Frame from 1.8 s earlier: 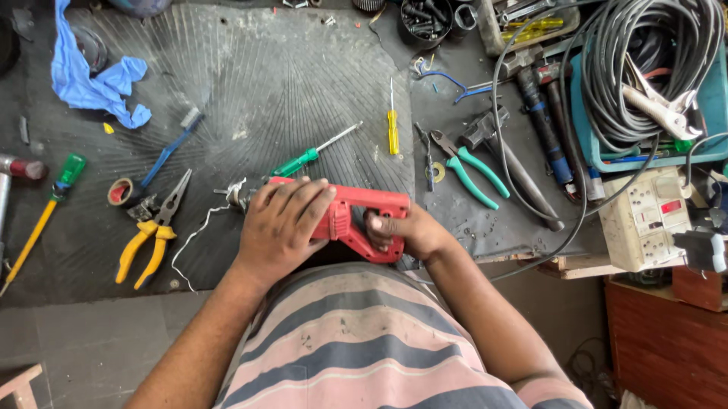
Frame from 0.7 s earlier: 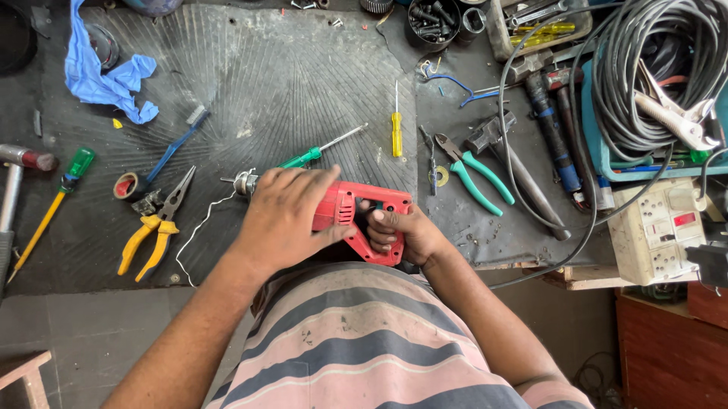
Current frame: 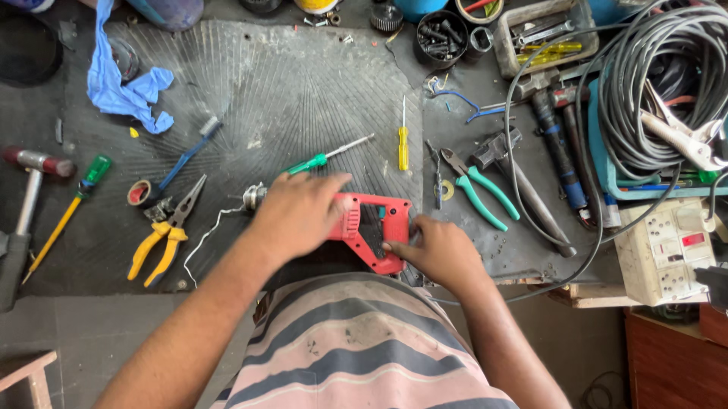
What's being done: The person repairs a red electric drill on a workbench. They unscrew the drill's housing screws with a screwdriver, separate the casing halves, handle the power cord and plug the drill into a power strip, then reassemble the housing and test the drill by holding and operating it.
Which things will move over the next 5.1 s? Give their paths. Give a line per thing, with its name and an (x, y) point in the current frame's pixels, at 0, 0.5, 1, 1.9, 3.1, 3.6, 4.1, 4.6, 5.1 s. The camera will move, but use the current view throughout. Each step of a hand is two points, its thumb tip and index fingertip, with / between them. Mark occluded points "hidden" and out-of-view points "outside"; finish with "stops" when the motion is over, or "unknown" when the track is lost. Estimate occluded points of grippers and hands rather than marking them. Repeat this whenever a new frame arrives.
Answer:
green-handled screwdriver with bare steel shaft: (326, 157) (326, 157) (326, 157) (326, 157) (400, 158) (366, 318) (414, 293) (417, 274) (409, 277)
small metal screws: (315, 22) (315, 22) (307, 10) (283, 109) (306, 307) (304, 296) (351, 282) (354, 278) (341, 286)
left hand: (345, 199)/(340, 177) (309, 12)/(297, 3) (310, 1)/outside (254, 86)/(282, 96) (291, 311)/(300, 311) (288, 310)/(295, 301) (345, 295)/(351, 287) (353, 291)/(356, 282) (361, 282)/(362, 273)
right hand: (388, 249)/(416, 237) (393, 247)/(418, 241) (350, 89)/(358, 81) (276, 67)/(277, 57) (354, 179)/(369, 172) (360, 359)/(366, 349) (426, 326)/(436, 317) (438, 301)/(448, 288) (419, 306)/(424, 302)

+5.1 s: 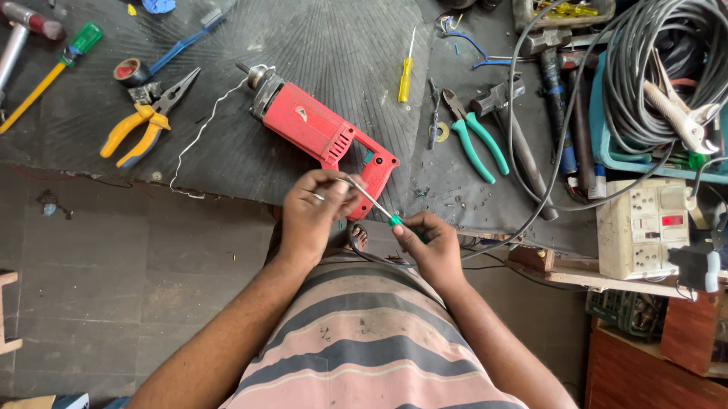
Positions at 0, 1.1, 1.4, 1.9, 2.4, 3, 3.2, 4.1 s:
green-handled screwdriver with bare steel shaft: (390, 216) (388, 210) (385, 205) (379, 196) (373, 196) (374, 194) stops
small metal screws: (320, 197) (337, 170) (334, 165) (332, 162) hidden hidden hidden hidden
left hand: (341, 186)/(343, 181) (334, 175)/(343, 177) (335, 170)/(337, 180) (334, 174)/(339, 179) (366, 207)/(350, 199) (353, 197)/(358, 172) (363, 183)/(363, 172) (304, 108)/(313, 91)
right hand: (395, 230)/(400, 229) (391, 226)/(405, 219) (387, 220)/(401, 214) (381, 211)/(396, 200) (380, 199)/(383, 204) (378, 196)/(386, 197) (390, 207)/(400, 194) (381, 202)/(391, 193)

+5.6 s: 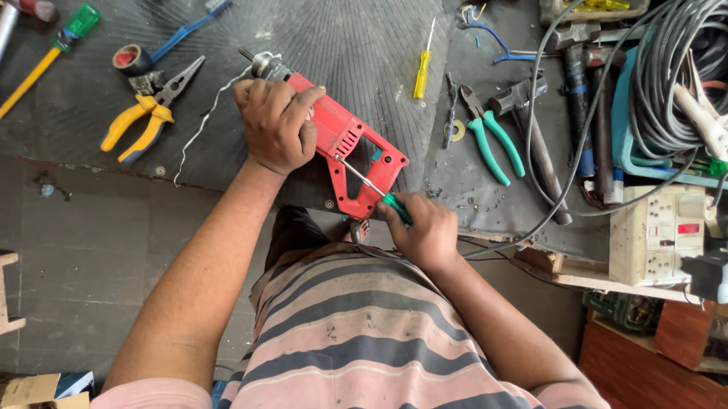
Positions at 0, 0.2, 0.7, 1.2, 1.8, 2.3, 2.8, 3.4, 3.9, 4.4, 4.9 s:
green-handled screwdriver with bare steel shaft: (383, 195) (382, 195) (380, 199) (378, 200) (382, 195) (382, 195) (380, 196) (380, 192) (371, 193) (376, 213) (380, 237)
left hand: (309, 112)/(320, 86) (311, 112)/(321, 86) (310, 113)/(320, 87) (308, 113)/(317, 86) (305, 114)/(315, 90) (305, 113)/(316, 89) (308, 113)/(320, 88) (309, 100)/(318, 87) (306, 95)/(313, 80) (253, 113)/(247, 100) (295, 194)/(315, 168)
right hand: (383, 208)/(397, 201) (386, 199)/(398, 206) (385, 203)/(389, 205) (382, 202)/(386, 204) (382, 205)/(396, 200) (383, 204)/(399, 200) (386, 200)/(389, 205) (374, 203)/(389, 198) (378, 191)/(388, 207) (386, 219)/(388, 222) (386, 251)/(392, 239)

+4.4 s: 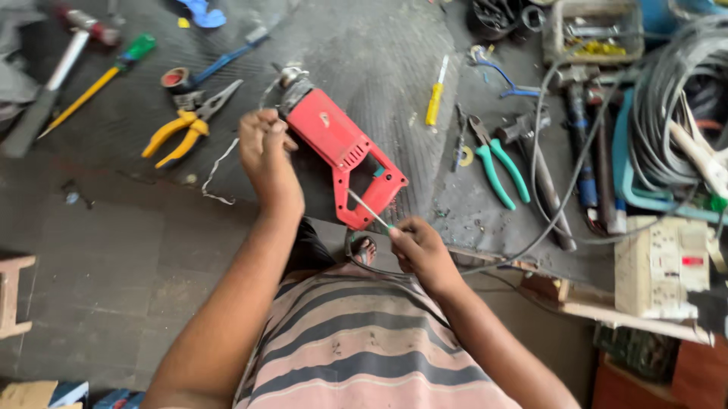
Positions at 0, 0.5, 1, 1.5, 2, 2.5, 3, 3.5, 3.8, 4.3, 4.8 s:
green-handled screwdriver with bare steel shaft: (387, 226) (389, 247) (385, 242) (368, 235) (397, 225) (423, 203) (416, 192) (407, 189) (411, 180) (413, 179) (403, 187)
left hand: (284, 128)/(279, 116) (316, 199)/(335, 178) (323, 182)/(348, 165) (314, 168)/(343, 153) (373, 150)/(370, 153) (380, 150)/(387, 146) (399, 131)/(379, 150) (393, 128)/(380, 140) (392, 134)/(378, 136) (388, 137)/(374, 136) (382, 141)/(366, 142)
right hand: (396, 233)/(398, 236) (395, 261)/(401, 250) (387, 256)/(397, 246) (370, 249)/(377, 241) (398, 239)/(403, 236) (421, 216)/(433, 211) (418, 202)/(425, 196) (405, 199)/(414, 194) (409, 195)/(426, 190) (408, 190)/(427, 186) (396, 194)/(414, 194)

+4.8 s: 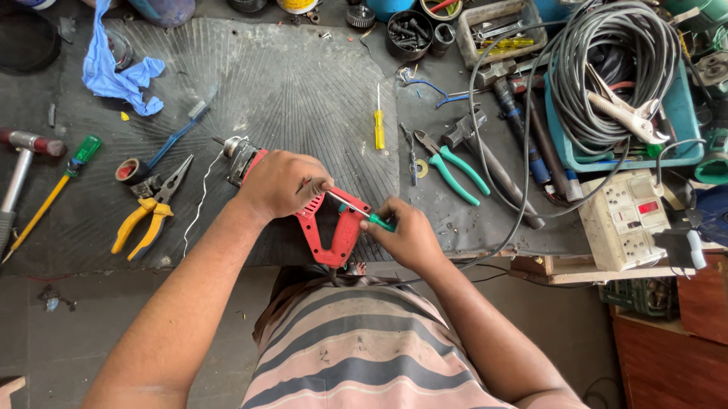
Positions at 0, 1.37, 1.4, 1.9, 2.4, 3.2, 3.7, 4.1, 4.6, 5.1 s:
left hand: (334, 185)/(322, 186) (343, 208)/(330, 190) (343, 211)/(333, 191) (360, 210)/(361, 200) (370, 206)/(368, 193) (361, 206)/(349, 197) (358, 203)/(344, 196) (355, 201)/(343, 194) (352, 201)/(343, 195) (347, 202)/(342, 198)
right hand: (363, 225)/(380, 219) (369, 218)/(376, 222) (369, 220)/(378, 217) (374, 219)/(386, 209) (388, 221)/(393, 214) (380, 223)/(391, 211) (383, 208)/(380, 220) (376, 222)/(386, 210) stops

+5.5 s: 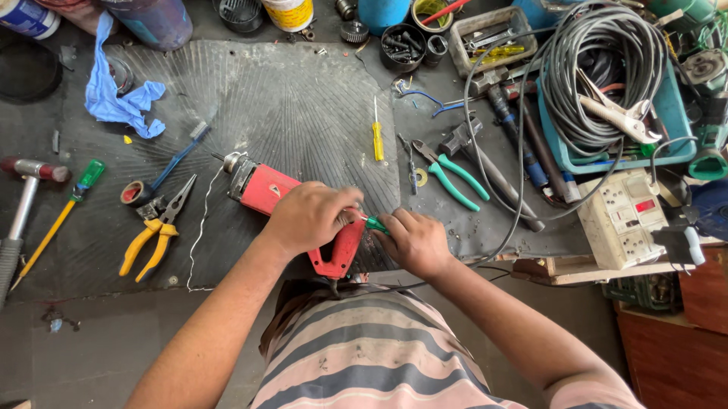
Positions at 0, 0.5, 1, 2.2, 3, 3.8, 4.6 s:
red electric drill: (301, 204) (297, 196) (296, 193) (290, 182) (294, 177) (291, 186) (315, 189)
green-handled screwdriver with bare steel shaft: (366, 220) (368, 224) (366, 224) (398, 197) (407, 176) stops
left hand: (355, 214)/(353, 198) (299, 168)/(290, 178) (296, 170)/(288, 176) (289, 164)/(285, 163) (291, 160)/(291, 147) (287, 169)/(286, 156) (314, 167)/(311, 171)
right hand: (376, 236)/(384, 223) (367, 229)/(377, 217) (361, 217)/(369, 231) (387, 221)/(403, 197) (335, 184)/(356, 173) (346, 194)/(375, 167) (507, 228)/(508, 221)

